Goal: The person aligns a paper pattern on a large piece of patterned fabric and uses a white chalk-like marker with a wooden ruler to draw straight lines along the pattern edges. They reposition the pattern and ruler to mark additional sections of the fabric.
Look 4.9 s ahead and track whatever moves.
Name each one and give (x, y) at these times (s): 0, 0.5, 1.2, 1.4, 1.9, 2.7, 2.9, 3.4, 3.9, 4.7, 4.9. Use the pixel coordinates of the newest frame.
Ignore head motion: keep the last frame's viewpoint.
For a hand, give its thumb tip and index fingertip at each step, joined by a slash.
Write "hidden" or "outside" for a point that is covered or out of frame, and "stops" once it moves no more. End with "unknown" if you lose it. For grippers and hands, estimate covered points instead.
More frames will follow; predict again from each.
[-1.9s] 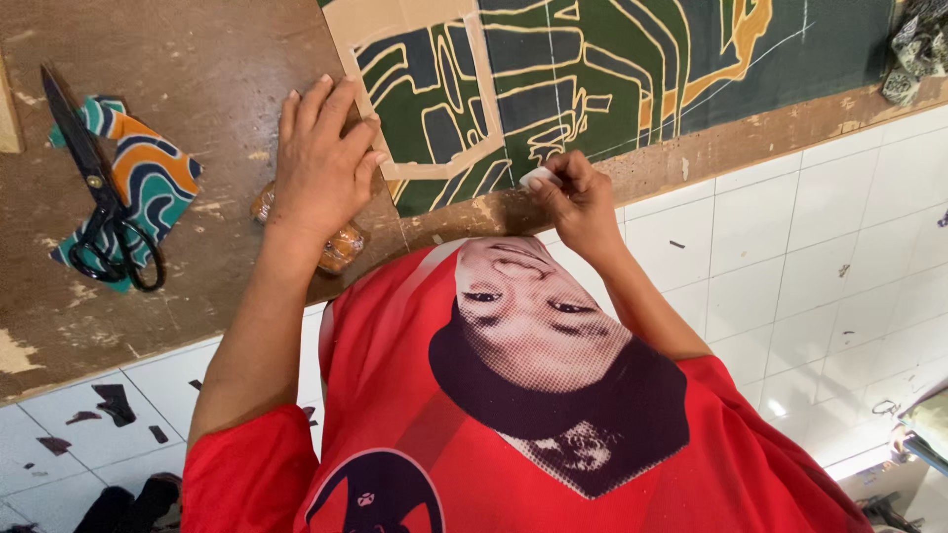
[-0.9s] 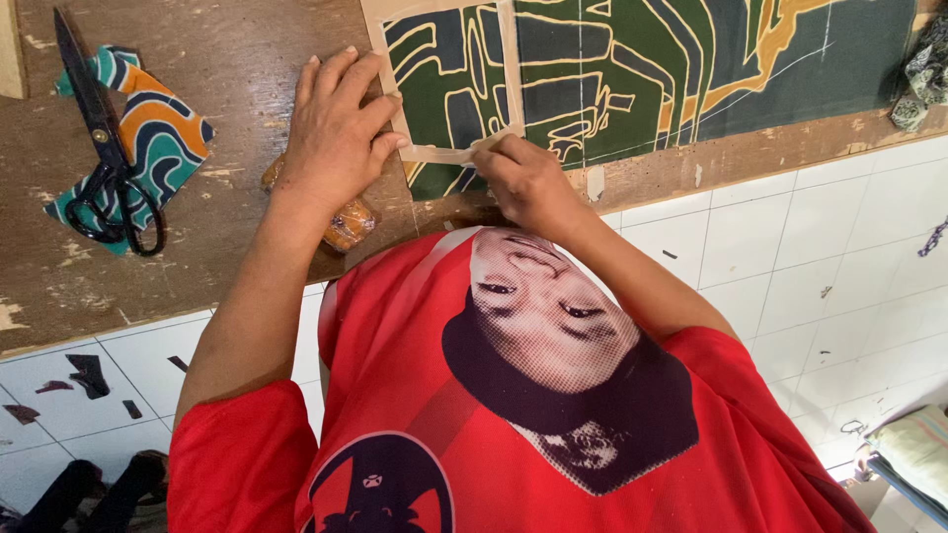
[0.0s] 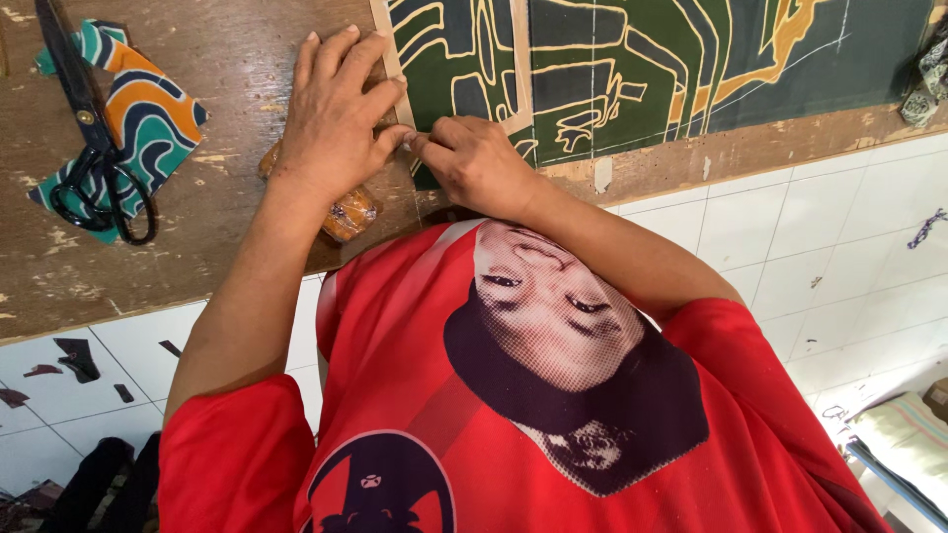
brown paper pocket pattern: (456, 52) (456, 59) (455, 59) (455, 58) (457, 58) (459, 34) (467, 21) (443, 22) (447, 25) (461, 39) (461, 35)
white tailor's chalk: (413, 142) (501, 142) (492, 149) (486, 150) (481, 150) (606, 74) (579, 86) (548, 22) outside outside outside
left hand: (404, 138)/(395, 93) (409, 139)/(396, 94) (447, 145)/(466, 129) (454, 146)/(469, 134) (453, 143)/(483, 133) (470, 135)/(497, 119) (476, 83)/(484, 40) (491, 66)/outside (495, 61)/outside (508, 39)/outside (504, 33)/outside
right hand: (427, 157)/(410, 141) (518, 170)/(506, 147) (516, 173)/(503, 150) (512, 172)/(497, 149) (497, 171)/(490, 152) (612, 79)/(626, 77) (585, 95)/(599, 93) (557, 30)/(569, 16) (565, 3)/outside outside outside

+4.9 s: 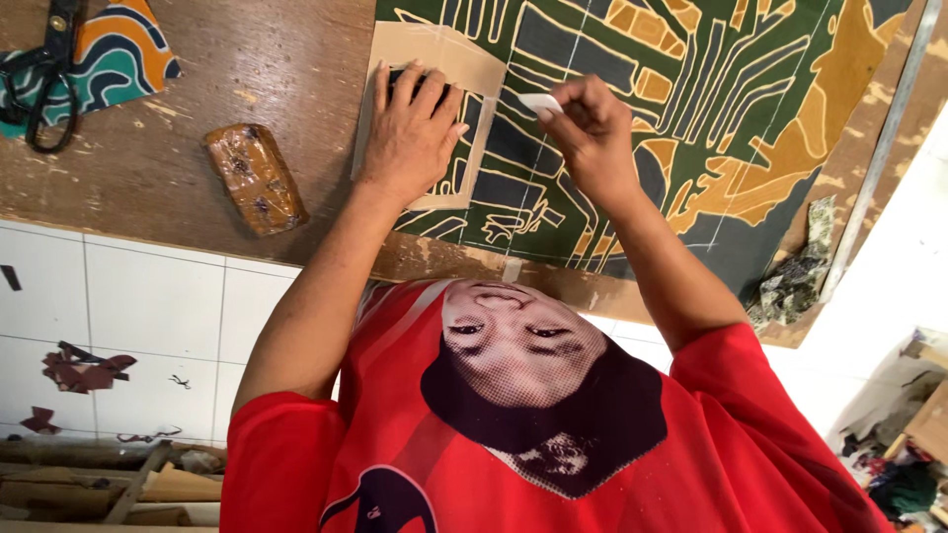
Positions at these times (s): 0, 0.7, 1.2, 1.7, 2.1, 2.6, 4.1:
brown paper pocket pattern: (430, 114) (420, 107) (408, 108) (403, 107) (414, 110) stops
white tailor's chalk: (539, 104) (452, 47) (393, 48) (375, 50) (463, 56) (479, 61) (470, 79)
left hand: (464, 129)/(458, 89) (372, 80)/(383, 57) (363, 86)/(368, 67) stops
right hand: (543, 113)/(552, 109) (459, 55)/(456, 32) (402, 59)/(391, 39) (399, 62)/(379, 45) (476, 59)/(462, 39) (490, 70)/(483, 48) (488, 91)/(473, 75)

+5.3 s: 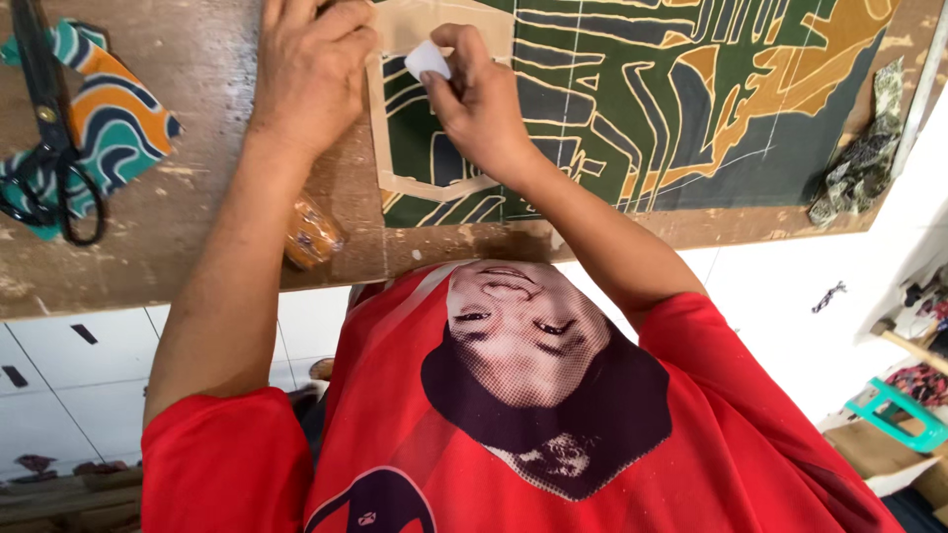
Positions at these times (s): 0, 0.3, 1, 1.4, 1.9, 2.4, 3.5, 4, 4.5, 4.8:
white tailor's chalk: (427, 61) (397, 55) (507, 98) (516, 65) (512, 56) (532, 178) (585, 94) hidden hidden hidden
left hand: (349, 55)/(366, 49) (349, 59)/(359, 45) (367, 58)/(374, 36) (454, 70)/(474, 45) (459, 70)/(482, 51) (459, 76)/(482, 59) unknown
right hand: (428, 73)/(438, 42) (395, 65)/(403, 41) (508, 104)/(518, 86) (514, 73)/(529, 52) (513, 62)/(520, 42) (536, 179)/(533, 162) (552, 91)/(556, 88) (556, 33)/(558, 35) outside outside

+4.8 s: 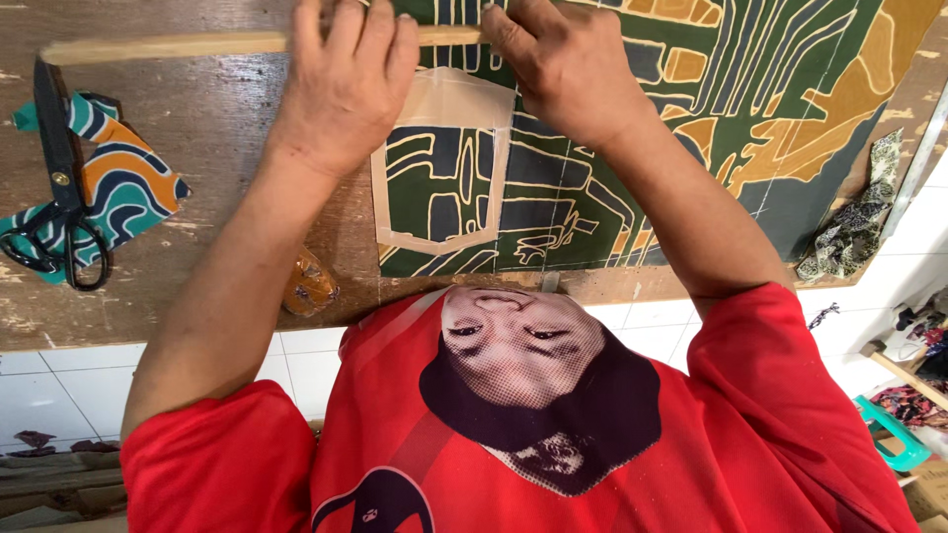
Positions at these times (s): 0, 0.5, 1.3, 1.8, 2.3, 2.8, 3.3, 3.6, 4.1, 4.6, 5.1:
white tailor's chalk: hidden hidden (562, 35) (414, 61) (472, 53) (532, 46) (573, 75) (576, 83) (513, 73) (445, 61) (600, 166)
wooden ruler: (304, 41) (373, 49) (372, 56) (359, 57) (359, 56) (362, 50) (449, 32) (450, 37) (448, 38) (448, 39) (455, 42)
left hand: (380, 60)/(383, 22) (322, 88)/(329, 61) (321, 91)/(342, 75) (315, 93)/(337, 74) (315, 94)/(340, 71) (312, 90)/(341, 69) (387, 48)/(421, 29) (387, 55)/(423, 37) (385, 51)/(422, 38) (383, 50)/(424, 37) (380, 55)/(430, 27)
right hand: (520, 49)/(493, 16) (528, 49)/(517, 18) outside/(564, 15) (426, 61)/(427, 53) (407, 97)/(378, 78) (579, 64)/(559, 55) (585, 80)/(594, 76) (581, 86)/(589, 84) (529, 93)/(522, 76) (475, 99)/(462, 76) (612, 175)/(616, 165)

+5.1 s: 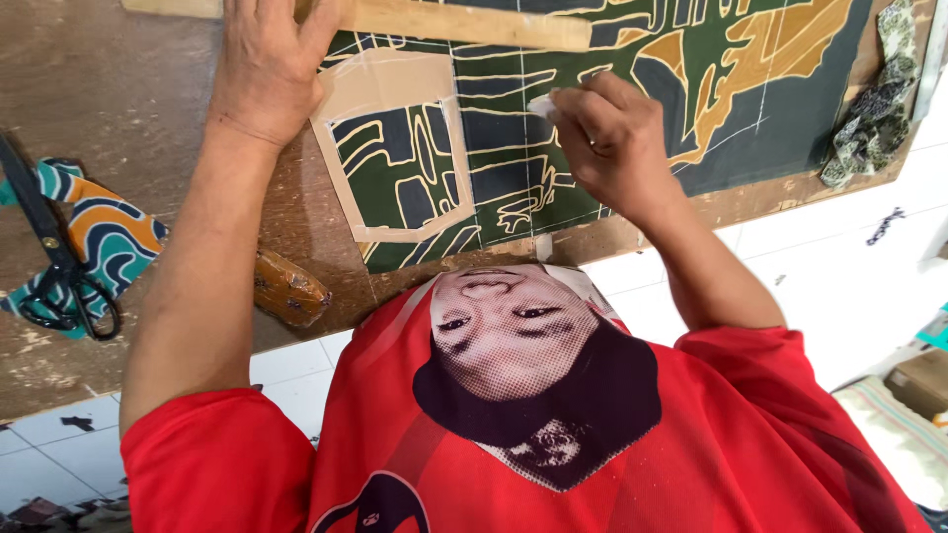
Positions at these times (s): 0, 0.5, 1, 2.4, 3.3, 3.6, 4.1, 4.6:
white tailor's chalk: (542, 107) (533, 193) hidden hidden hidden hidden hidden hidden
wooden ruler: (358, 13) (133, 42) (129, 77) (88, 111) (205, 99) stops
left hand: (294, 48)/(328, 4) (146, 116)/(121, 52) (313, 176)/(276, 145) (145, 193)/(114, 157) (373, 289)/(376, 268) (390, 273)/(355, 256) (402, 268)/(396, 273) (397, 275)/(376, 263)
right hand: (558, 114)/(556, 101) (542, 190)/(541, 181) (494, 209)/(484, 194) (573, 234)/(574, 230) (572, 229)/(574, 231) (574, 240)/(577, 241) (670, 229)/(675, 231) (677, 215)/(681, 218)

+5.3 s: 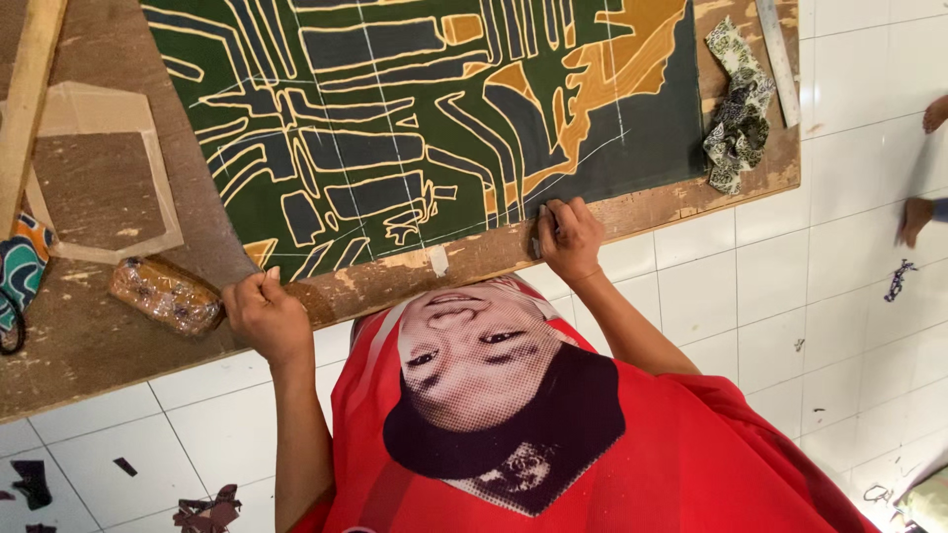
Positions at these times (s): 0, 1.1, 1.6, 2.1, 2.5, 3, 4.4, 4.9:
left hand: (272, 270)/(268, 280) (265, 267)/(264, 277) (269, 273)/(259, 267) (268, 271)/(256, 259) (264, 272)/(256, 258) (264, 275)/(259, 262) (176, 198)/(161, 192) (99, 180)/(78, 182)
right hand: (543, 210)/(546, 208) (539, 208)/(541, 209) (543, 208)/(545, 207) (543, 208)/(548, 204) (543, 208)/(546, 205) (544, 208)/(547, 205) (390, 211)/(386, 206) (245, 211)/(239, 195)

